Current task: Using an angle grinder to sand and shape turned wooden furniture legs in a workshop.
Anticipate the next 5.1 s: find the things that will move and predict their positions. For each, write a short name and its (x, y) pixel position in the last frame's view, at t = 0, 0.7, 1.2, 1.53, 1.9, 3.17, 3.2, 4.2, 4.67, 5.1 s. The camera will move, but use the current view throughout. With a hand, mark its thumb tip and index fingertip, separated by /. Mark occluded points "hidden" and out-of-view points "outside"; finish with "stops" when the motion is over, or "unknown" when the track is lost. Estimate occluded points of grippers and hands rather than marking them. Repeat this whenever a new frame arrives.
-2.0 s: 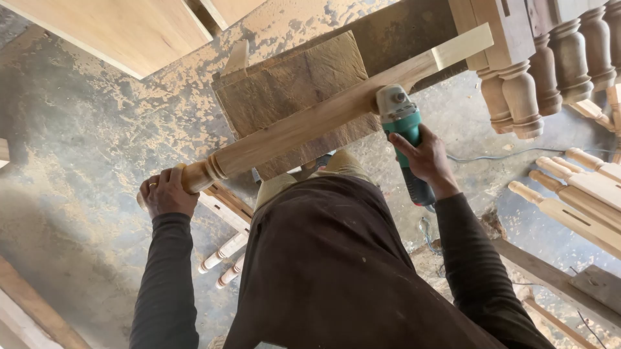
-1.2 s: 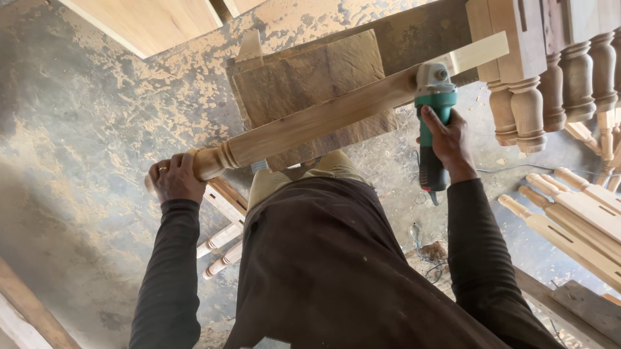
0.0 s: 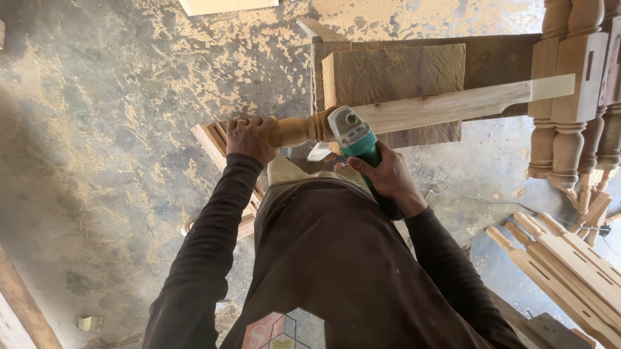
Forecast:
teal angle grinder: (363, 152) (358, 154) (354, 163) (365, 169) (372, 168) (418, 164) (413, 165) (390, 162) (427, 154) (361, 153)
left hand: (270, 143)/(272, 120) (267, 141)/(270, 120) (267, 142)/(268, 119) (265, 141)/(267, 118) (266, 143)/(265, 117) (266, 147)/(260, 117) (266, 147)/(260, 116) (271, 140)/(269, 113) stops
right hand: (349, 159)/(360, 146) (344, 163)/(358, 150) (341, 168)/(355, 157) (350, 171)/(364, 166) (360, 170)/(372, 164) (408, 163)/(412, 163) (402, 164)/(408, 164) (378, 166)/(389, 161) (416, 151)/(418, 153) (348, 161)/(359, 149)

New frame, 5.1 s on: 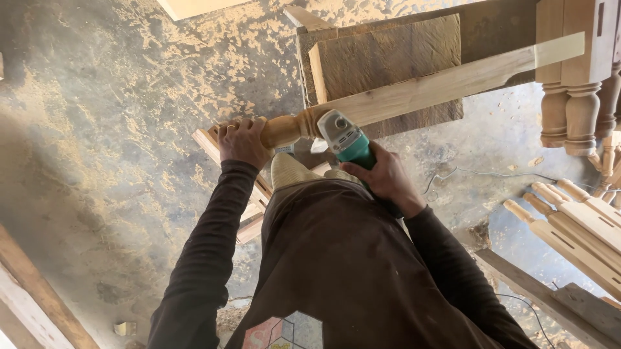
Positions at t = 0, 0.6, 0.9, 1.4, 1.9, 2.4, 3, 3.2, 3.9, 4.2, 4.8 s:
teal angle grinder: (356, 154) (451, 124) (436, 126) (409, 123) (517, 93) (568, 74) (535, 71) (539, 68) (534, 70) (537, 69) (514, 96)
turned wooden furniture leg: (398, 98) (401, 95) (402, 93) (414, 89) (417, 83) (416, 79) (420, 74) (412, 76) (398, 83) (398, 83) (414, 76)
left hand: (267, 146)/(263, 122) (265, 152)/(253, 125) (262, 154)/(251, 125) (334, 148)/(305, 94) (378, 116)/(362, 72) (375, 115)/(364, 72) (375, 109)/(366, 72) (368, 118)/(356, 83) (361, 124)/(350, 89) (360, 127)/(348, 93) (371, 117)/(358, 83)
right hand: (342, 165)/(355, 149) (440, 119)/(443, 124) (424, 122)/(428, 125) (399, 128)/(408, 118) (510, 91)/(508, 91) (563, 65)/(552, 74) (531, 76)/(526, 78) (537, 71)/(530, 72) (535, 73)/(527, 80) (538, 74)/(529, 80) (513, 104)/(510, 91)

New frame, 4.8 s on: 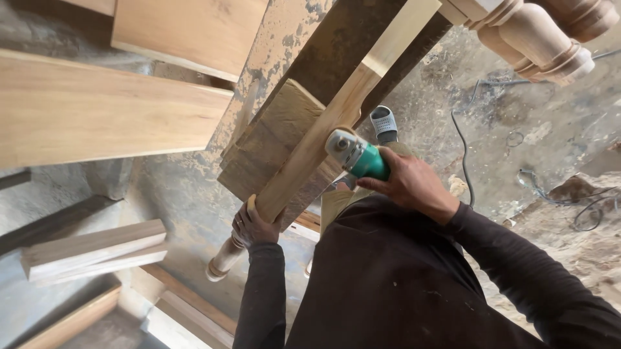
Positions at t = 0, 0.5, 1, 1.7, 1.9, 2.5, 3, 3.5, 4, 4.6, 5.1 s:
teal angle grinder: (370, 165) (385, 156) (392, 157) (398, 170) (401, 170) (403, 163) (375, 184) (309, 238) (349, 215) (461, 128) (443, 126)
turned wooden furniture leg: (315, 145) (320, 141) (317, 144) (320, 152) (318, 155) (316, 163) (303, 171) (304, 176) (311, 169) (315, 157) (316, 156)
left hand: (287, 206)/(253, 196) (286, 203)/(252, 189) (286, 202)/(251, 189) (289, 204)/(255, 189) (289, 205)/(255, 189) (292, 205)/(258, 189) (287, 215)/(248, 190) (265, 246)/(230, 231) (253, 232)/(236, 224) (256, 237)/(238, 222) (257, 233)/(238, 217)
right hand: (359, 184)/(375, 152) (372, 176)/(390, 152) (377, 172)/(395, 147) (383, 182)/(401, 166) (386, 182)/(403, 168) (389, 174)/(407, 160) (360, 194)/(378, 178) (298, 256)/(314, 226) (336, 227)/(353, 206) (439, 131)/(454, 123) (425, 132)/(438, 122)

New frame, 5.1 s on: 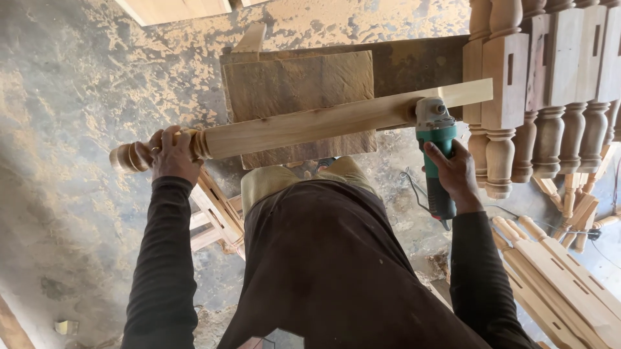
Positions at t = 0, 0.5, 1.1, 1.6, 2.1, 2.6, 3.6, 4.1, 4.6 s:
teal angle grinder: (437, 148) (372, 161) (436, 151) (395, 162) (347, 172) (350, 176) (321, 174) (426, 157) (459, 132)
turned wooden furniture leg: (307, 126) (308, 125) (312, 125) (309, 123) (302, 124) (301, 123) (330, 121) (332, 116) (320, 121)
left hand: (200, 167)/(190, 138) (199, 164)/(192, 138) (202, 167)/(192, 141) (202, 166)/(191, 141) (193, 165)/(187, 138) (198, 161)/(187, 137) (227, 168)/(209, 116) (286, 157)/(265, 117) (331, 163)/(337, 128)
right hand: (427, 145)/(430, 146) (361, 167)/(373, 154) (425, 147)/(429, 149) (384, 161)/(391, 159) (334, 179)/(350, 170) (337, 175)/(349, 175) (307, 185)/(326, 168) (414, 159)/(427, 162) (454, 123)/(450, 129)

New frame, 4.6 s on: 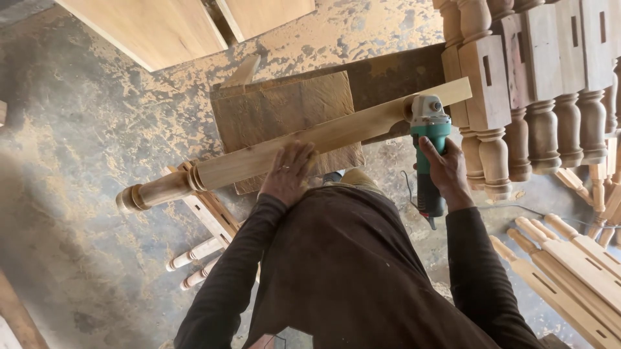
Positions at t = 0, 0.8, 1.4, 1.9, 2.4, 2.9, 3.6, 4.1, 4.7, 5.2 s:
teal angle grinder: (431, 146) (362, 167) (264, 181) (218, 185) (280, 161) (395, 137) (363, 162) (265, 204) (239, 208) (331, 182)
left hand: (315, 185)/(315, 151) (267, 210)/(261, 187) (273, 192)/(281, 193) (233, 194)/(244, 185) (293, 172)/(299, 167) (405, 143)/(400, 145) (375, 170)/(369, 169) (277, 217)/(285, 210) (251, 219)/(261, 215) (264, 199)/(264, 185)
right hand: (423, 139)/(423, 144) (349, 164)/(357, 164) (253, 190)/(271, 179) (208, 200)/(225, 177) (271, 176)/(288, 162) (384, 140)/(392, 138) (352, 164)/(360, 162) (254, 214)/(269, 204) (228, 219)/(247, 203) (317, 185)/(334, 176)

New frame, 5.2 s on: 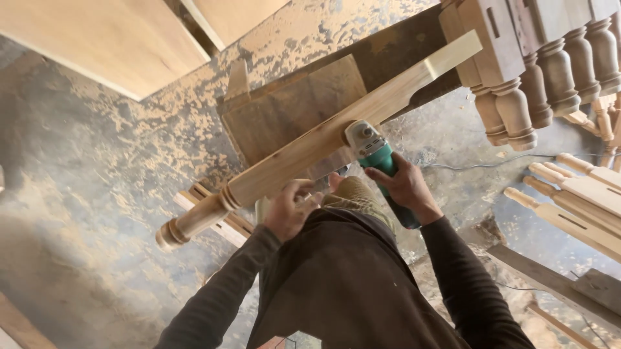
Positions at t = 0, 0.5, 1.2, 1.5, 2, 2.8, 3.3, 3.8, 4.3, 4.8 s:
teal angle grinder: (378, 165) (483, 112) (468, 162) (413, 174) (332, 205) (287, 213) (292, 202) (285, 200) (301, 188) (268, 203)
left hand: (319, 196)/(311, 184) (327, 163)/(307, 130) (311, 166)/(320, 145) (385, 208)/(372, 179) (343, 213)/(333, 201) (296, 217)/(299, 209) (300, 210)/(299, 199) (293, 206)/(292, 199) (305, 198)/(311, 189) (280, 204)/(282, 197)
right hand: (368, 171)/(378, 158) (475, 103)/(473, 110) (465, 155)/(456, 159) (403, 181)/(411, 168) (336, 226)/(346, 193) (294, 232)/(299, 200) (292, 220)/(299, 192) (286, 218)/(293, 187) (302, 205)/(308, 185) (276, 220)/(277, 188)

